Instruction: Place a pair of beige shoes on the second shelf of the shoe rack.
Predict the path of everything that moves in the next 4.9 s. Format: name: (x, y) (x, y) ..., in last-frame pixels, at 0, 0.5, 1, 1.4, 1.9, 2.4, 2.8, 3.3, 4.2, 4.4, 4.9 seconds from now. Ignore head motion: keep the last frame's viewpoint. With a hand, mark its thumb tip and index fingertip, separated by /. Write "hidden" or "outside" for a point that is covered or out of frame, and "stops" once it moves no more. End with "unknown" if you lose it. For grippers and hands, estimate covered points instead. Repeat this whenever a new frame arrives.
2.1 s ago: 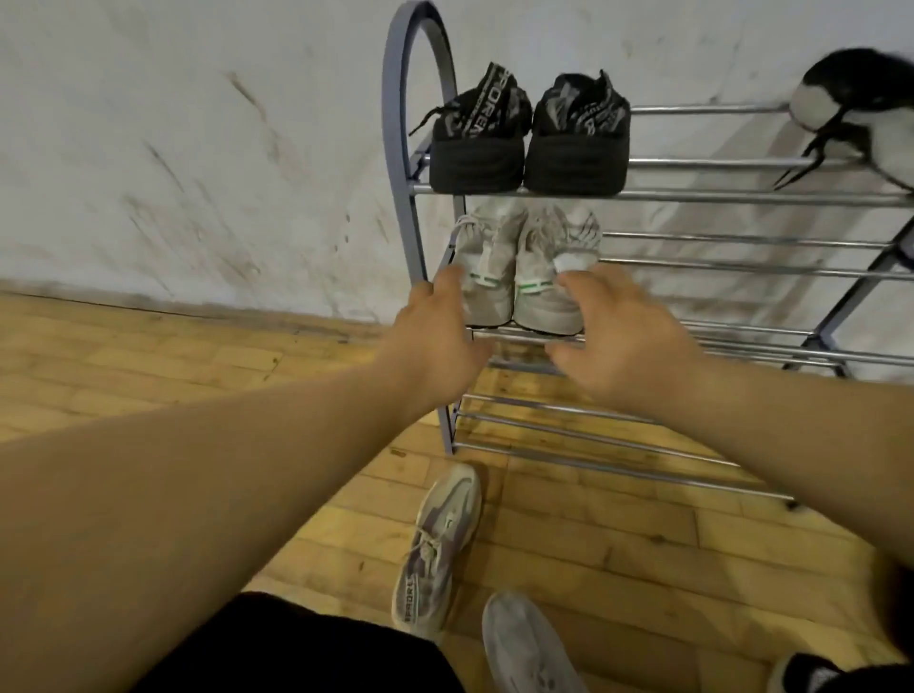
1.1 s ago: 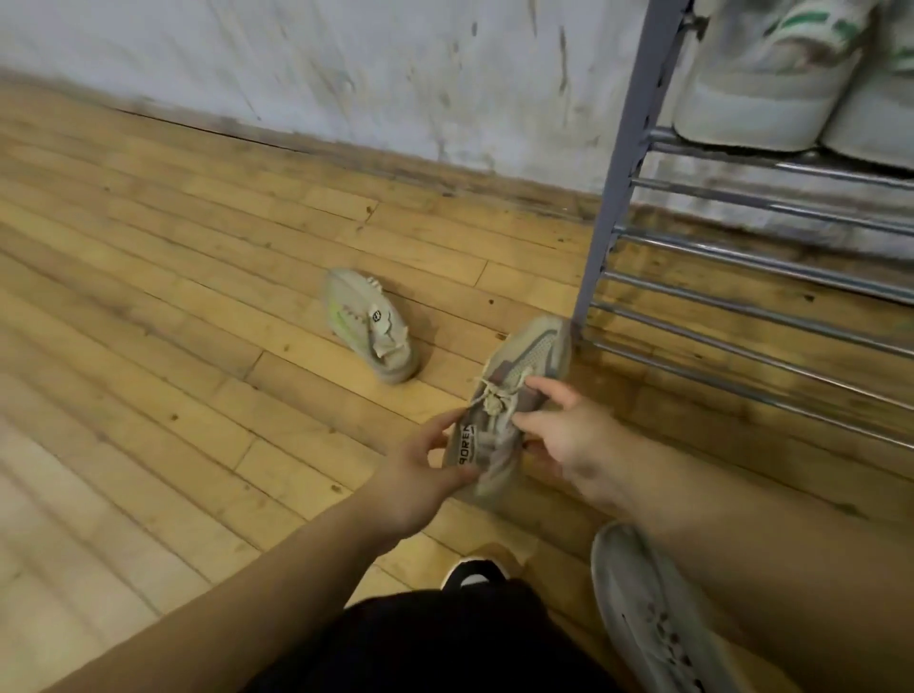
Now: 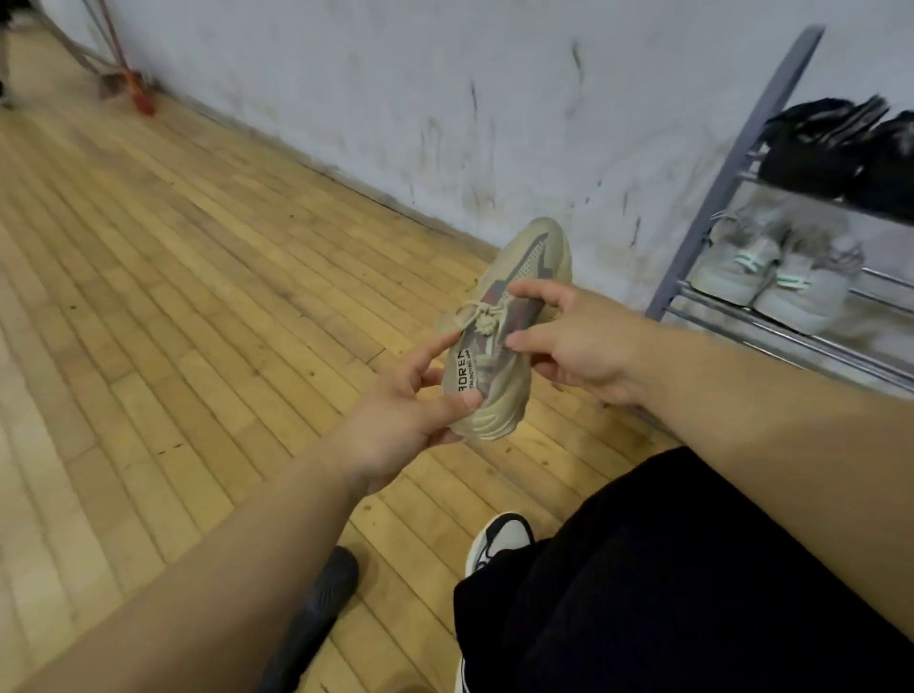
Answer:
beige sneaker with grey panels: (504, 329) outside outside outside outside outside outside outside outside outside outside
left hand: (486, 401)/(471, 331) outside outside outside outside outside outside outside outside outside outside
right hand: (504, 343)/(499, 287) outside outside outside outside outside unknown

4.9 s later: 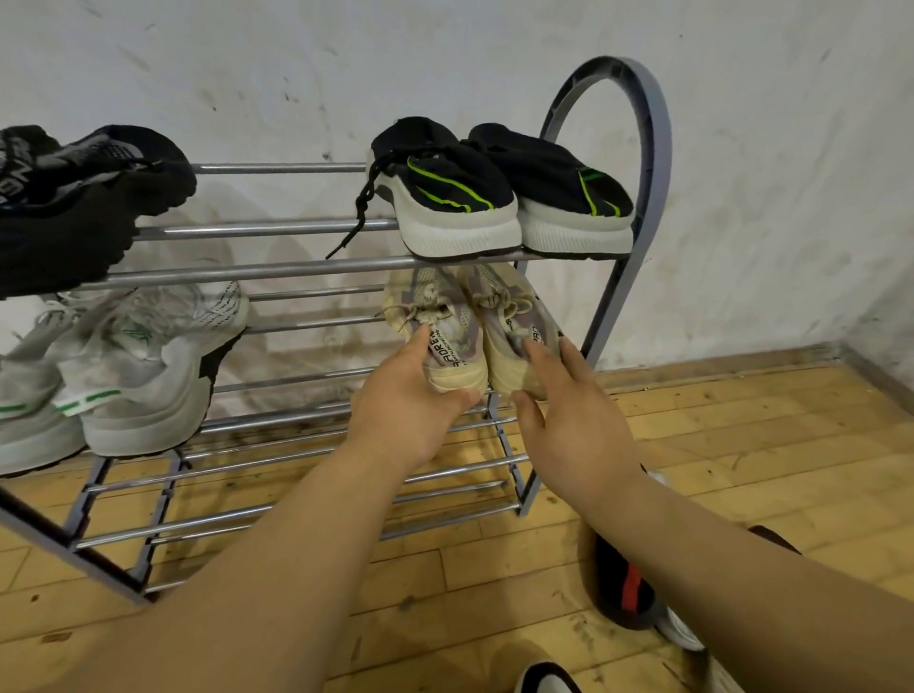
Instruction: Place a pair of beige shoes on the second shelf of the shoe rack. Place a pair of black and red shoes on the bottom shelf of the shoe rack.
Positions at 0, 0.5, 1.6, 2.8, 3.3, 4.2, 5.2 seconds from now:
black sneaker with red heel strap: (626, 579) (626, 579) (628, 535) (713, 487) hidden hidden hidden
left hand: (478, 389)/(419, 317) (475, 379)/(426, 305) (573, 545)/(538, 476) (694, 514)/(665, 426) unknown
right hand: (517, 392)/(526, 339) (530, 382)/(542, 330) (624, 566)/(641, 533) (739, 524)/(742, 477) unknown

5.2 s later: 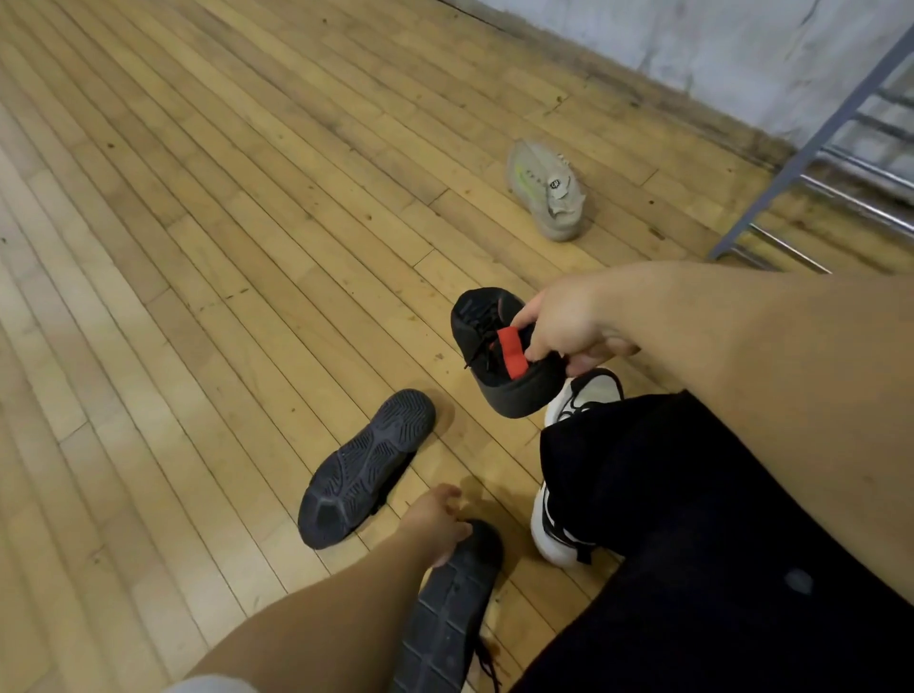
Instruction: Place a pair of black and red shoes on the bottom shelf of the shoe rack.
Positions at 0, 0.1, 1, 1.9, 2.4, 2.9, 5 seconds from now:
black sneaker with red heel strap: (504, 351) (504, 350) (565, 308) (569, 300) (537, 291) (597, 210) (526, 277)
black sneaker with red heel strap: (366, 467) (366, 467) (366, 467) (366, 467) (366, 467) (366, 467) (390, 427)
black sneaker with small orange marks: (450, 612) (450, 612) (471, 319) (442, 304) (391, 311) (497, 210) (496, 263)
left hand: (468, 524)/(459, 491) (471, 523)/(468, 492) (454, 405)/(459, 336) (465, 395)/(479, 356) (414, 346)/(389, 322) (498, 250)/(486, 201) (439, 390)/(409, 312)
right hand: (532, 355)/(505, 341) (533, 353)/(506, 340) (578, 316)/(576, 305) (575, 319)/(571, 314) (556, 301)/(553, 287) (599, 242)/(595, 239) (560, 284)/(548, 267)

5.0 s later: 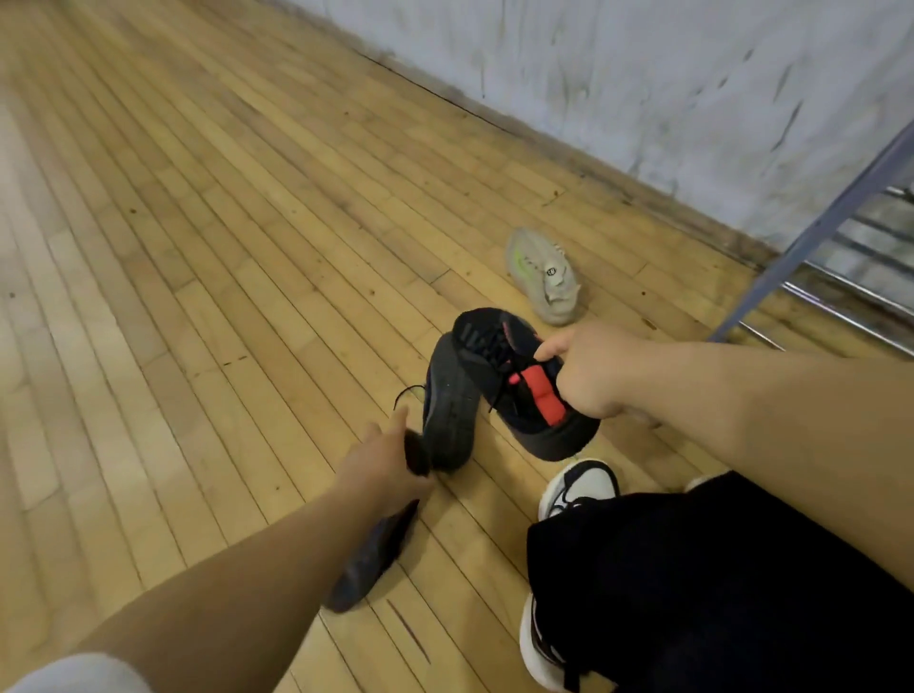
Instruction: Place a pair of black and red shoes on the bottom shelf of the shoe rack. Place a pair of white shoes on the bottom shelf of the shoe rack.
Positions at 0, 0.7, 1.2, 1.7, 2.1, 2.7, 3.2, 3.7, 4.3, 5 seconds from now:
black sneaker with red heel strap: (523, 383) (614, 275) (678, 256) (766, 238) hidden hidden outside outside (865, 373) (837, 358)
black sneaker with red heel strap: (377, 532) (485, 257) (602, 276) (669, 191) hidden outside outside (814, 379) (822, 332) (785, 322)
left hand: (430, 482)/(405, 398) (503, 273)/(434, 257) (634, 328)/(575, 244) (711, 273)/(646, 177) unknown
right hand: (556, 395)/(544, 373) (647, 315)/(643, 258) (709, 314)/(708, 244) (814, 297)/(814, 210) unknown

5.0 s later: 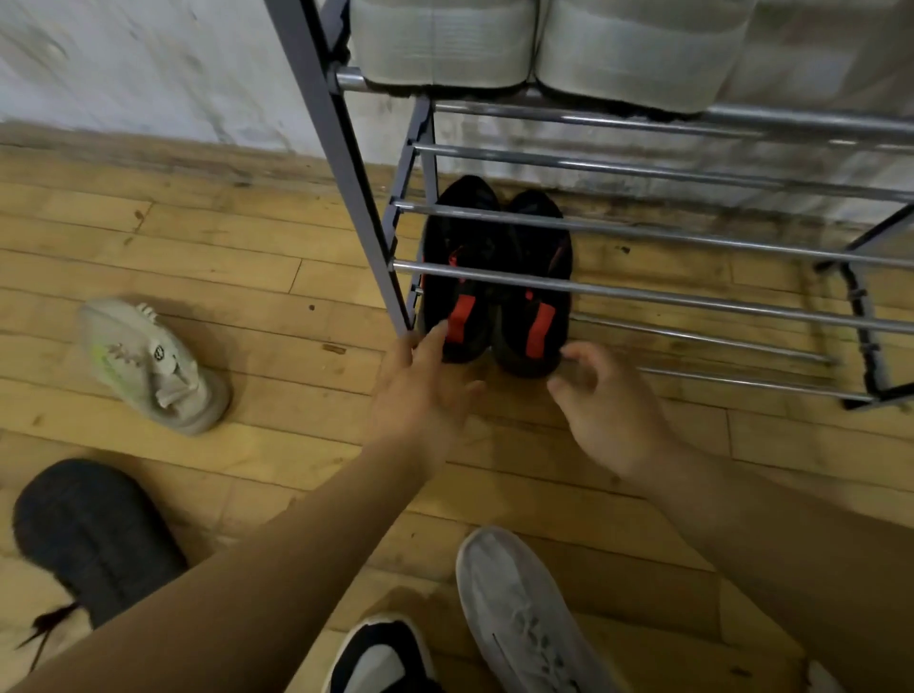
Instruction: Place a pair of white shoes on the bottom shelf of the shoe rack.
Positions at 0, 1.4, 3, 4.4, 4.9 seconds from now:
white sneaker: (526, 614) outside outside (718, 319) (728, 313)
white sneaker: hidden hidden outside (827, 309) (838, 312)

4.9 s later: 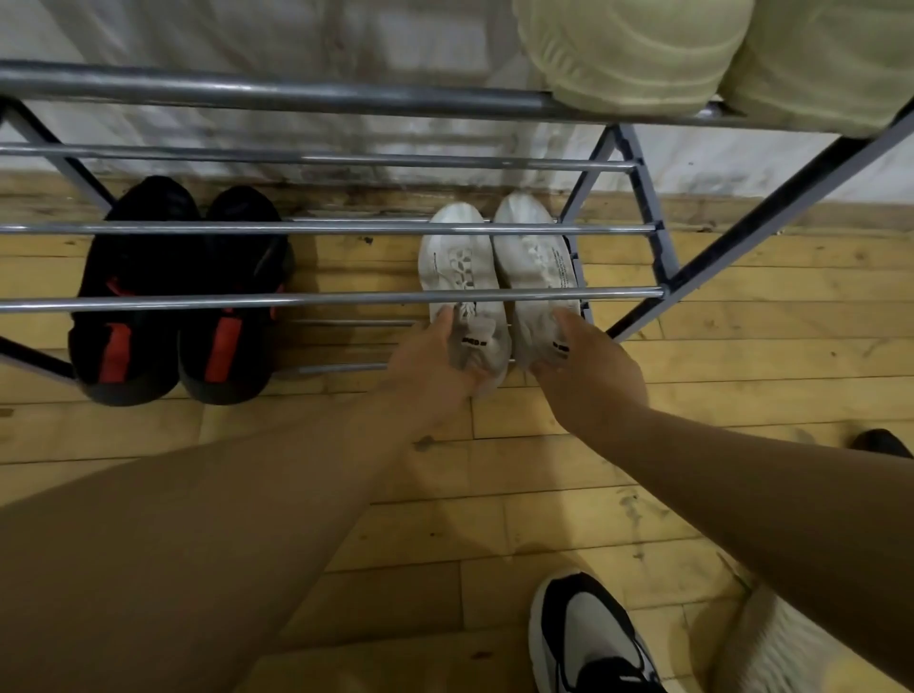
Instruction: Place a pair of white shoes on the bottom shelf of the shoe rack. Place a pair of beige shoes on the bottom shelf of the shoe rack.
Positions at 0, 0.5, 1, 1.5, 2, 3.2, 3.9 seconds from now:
white sneaker: (463, 293) (458, 255) stops
beige knit sneaker with lime stripe: (771, 643) (771, 643) (789, 534) hidden hidden outside (8, 454)
left hand: (491, 366)/(457, 309) (587, 429)/(545, 360) (819, 579)/(755, 447) unknown
right hand: (532, 351)/(540, 330) (719, 480)/(759, 433) (822, 526)/(897, 479) unknown

